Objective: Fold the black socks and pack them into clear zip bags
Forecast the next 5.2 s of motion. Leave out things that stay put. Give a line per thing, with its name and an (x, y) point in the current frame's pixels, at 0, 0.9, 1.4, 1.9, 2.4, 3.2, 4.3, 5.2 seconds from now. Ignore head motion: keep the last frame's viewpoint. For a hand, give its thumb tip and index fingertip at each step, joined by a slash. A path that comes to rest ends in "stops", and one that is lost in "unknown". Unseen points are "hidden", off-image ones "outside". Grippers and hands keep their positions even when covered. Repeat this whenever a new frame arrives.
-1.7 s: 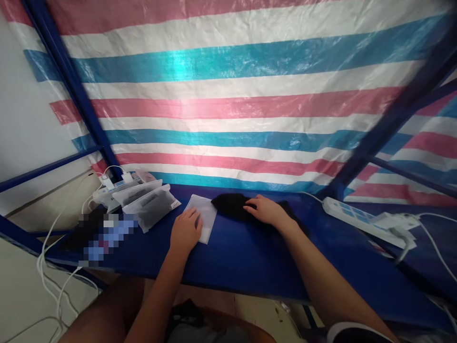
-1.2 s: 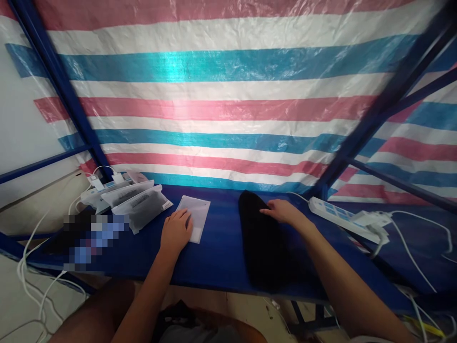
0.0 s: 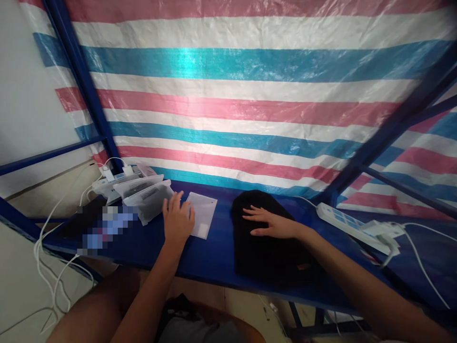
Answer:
black fabric piece with orange logo: (153, 203) (186, 191) (201, 189) (208, 192) (202, 195) (202, 199) (215, 204) (211, 212)
clear zip bag: (200, 214) (203, 232) (203, 240) stops
clear zip bag: (151, 202) (185, 191) (200, 188) (207, 191) (202, 192) (200, 197) (213, 202) (207, 214)
left hand: (191, 209)/(192, 203) (176, 197)/(173, 187) (192, 200)/(194, 196) (202, 206)/(206, 206) (182, 197)/(184, 196) (190, 200)/(193, 195) (201, 203)/(205, 204) (190, 197)/(194, 200)
right hand: (253, 234)/(245, 222) (202, 230)/(200, 231) (207, 207)/(205, 189) (209, 208)/(204, 206) (224, 194)/(221, 192) (211, 206)/(204, 199) (213, 206)/(207, 199) (210, 214)/(206, 206)

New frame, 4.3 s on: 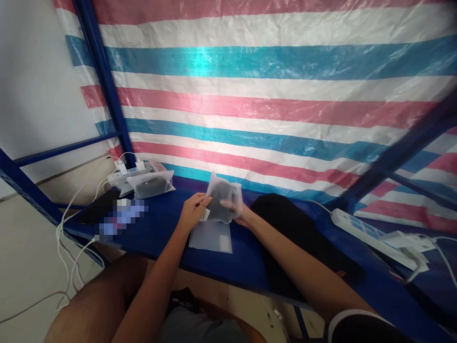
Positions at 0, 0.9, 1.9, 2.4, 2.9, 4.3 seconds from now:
black fabric piece with orange logo: (224, 202) (219, 210) (242, 187) (229, 196) (229, 195) (217, 210)
clear zip bag: (222, 200) (214, 212) (204, 187) (201, 187) (204, 185) (200, 195)
left hand: (210, 199)/(214, 200) (200, 192)/(203, 196) (196, 193)/(197, 196) (199, 192)/(188, 185) (210, 205)/(215, 196) (206, 201)/(211, 199)
right hand: (222, 203)/(217, 195) (218, 211)/(214, 203) (244, 183)/(242, 182) (228, 194)/(224, 191) (228, 192)/(224, 189) (220, 218)/(209, 201)

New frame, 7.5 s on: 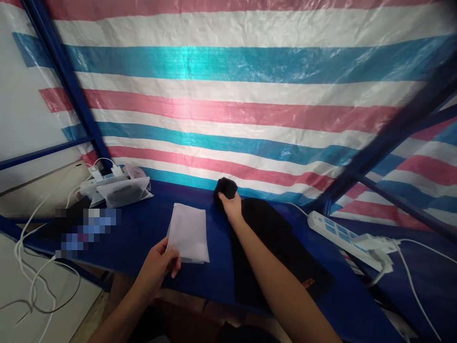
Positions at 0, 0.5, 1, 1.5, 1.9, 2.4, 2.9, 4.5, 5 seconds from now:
black fabric piece with orange logo: (225, 191) (225, 192) (226, 192) (223, 193) (211, 193) (195, 212) (197, 233) (302, 270) (278, 257)
clear zip bag: (184, 240) (184, 240) (187, 238) (165, 223) (153, 217) stops
clear zip bag: (188, 232) (188, 234) (187, 236) (168, 221) (156, 215) stops
left hand: (182, 248)/(179, 251) (179, 241)/(175, 231) (169, 240)/(175, 229) (181, 237)/(185, 224) (168, 229)/(172, 214) (188, 223)/(185, 196) (201, 248)/(208, 215) outside (227, 329)/(235, 338)
right hand: (220, 193)/(224, 188) (220, 193)/(224, 188) (221, 193)/(225, 188) (220, 193)/(225, 189) (215, 193)/(222, 186) (216, 191)/(216, 188) (220, 206)/(212, 211) (283, 180)/(281, 179) (273, 212)/(276, 213)

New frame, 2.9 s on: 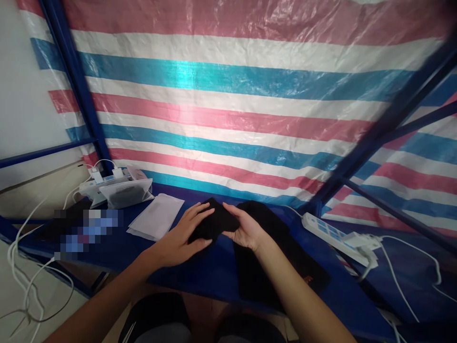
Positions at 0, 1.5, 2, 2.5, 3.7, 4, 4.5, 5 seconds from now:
black fabric piece with orange logo: (214, 221) (306, 251) (279, 252) (280, 247) stops
black fabric piece: (128, 195) (128, 195) (128, 195) (128, 195) (132, 184) (148, 170) (178, 181) (200, 196)
clear zip bag: (154, 218) (154, 218) (154, 218) (154, 218) (154, 218) (153, 219) (197, 243) (205, 247)
clear zip bag: (157, 216) (157, 216) (157, 216) (157, 216) (157, 216) (156, 217) (181, 242) (191, 243)
clear zip bag: (126, 192) (126, 192) (126, 192) (126, 192) (132, 183) (148, 169) (178, 179) (200, 194)
left hand: (210, 243)/(216, 212) outside/(327, 329) (238, 317)/(245, 328) (150, 254)/(154, 254) (126, 173)/(123, 173) (138, 159)/(135, 157) (172, 171)/(172, 173) (191, 190)/(193, 189)
right hand: (224, 205)/(217, 210) (280, 182)/(279, 181) (271, 213)/(274, 215) (264, 213)/(257, 209) (178, 224)/(175, 218) (165, 204)/(172, 193) (188, 240)/(181, 222) (214, 202)/(213, 193)

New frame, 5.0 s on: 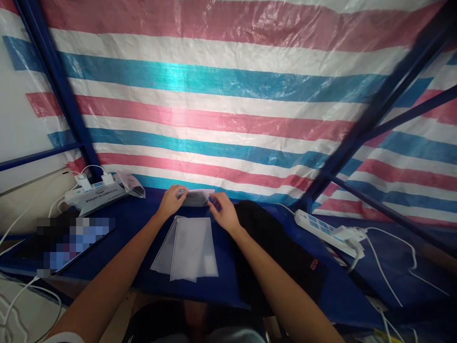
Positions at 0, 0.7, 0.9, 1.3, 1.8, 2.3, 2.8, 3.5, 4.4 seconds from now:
black fabric piece: (196, 199) (202, 200) (203, 200) (203, 199) (203, 202) (200, 200) (197, 198) (200, 193) (219, 194)
clear zip bag: (196, 197) (202, 199) (202, 199) (203, 199) (202, 200) (206, 203) (196, 198) (201, 192) (193, 190)
left hand: (186, 193)/(188, 192) (188, 218)/(184, 212) (186, 225)/(186, 218) (186, 217)/(186, 214) (186, 200)/(186, 199) (194, 210)/(195, 211) (179, 195)/(179, 193) (185, 195)/(186, 187) (179, 189)/(179, 191)
right hand: (209, 204)/(209, 195) (221, 197)/(221, 199) (223, 196)/(222, 198) (224, 195)/(222, 197) (220, 201)/(219, 197) (199, 210)/(194, 210) (218, 203)/(213, 201) (210, 200)/(212, 188) (220, 194)/(218, 191)

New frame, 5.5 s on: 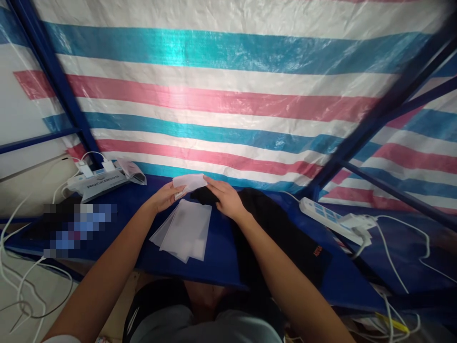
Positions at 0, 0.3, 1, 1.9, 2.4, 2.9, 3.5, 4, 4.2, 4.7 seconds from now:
black fabric piece: (205, 195) (204, 197) (199, 197) (212, 188) (206, 174) (216, 184) (210, 177) (256, 196) (293, 221) (273, 241)
clear zip bag: (189, 183) (189, 185) (200, 183) (191, 182) (181, 216) (187, 227) (193, 230) stops
left hand: (185, 187)/(187, 181) (183, 186)/(181, 181) (189, 189)/(195, 187) (177, 176)/(175, 174) (166, 218)/(157, 200) (173, 247)/(178, 239) (187, 169)/(194, 174) (238, 152)/(240, 144) (253, 175)/(258, 166) (220, 194)/(219, 188)
right hand: (221, 202)/(202, 184) (220, 203)/(201, 189) (216, 204)/(198, 188) (225, 195)/(213, 179) (218, 186)/(208, 163) (220, 184)/(222, 180) (223, 185)/(216, 186) (283, 222)/(279, 208) (329, 243)/(332, 230) (288, 254)/(280, 246)

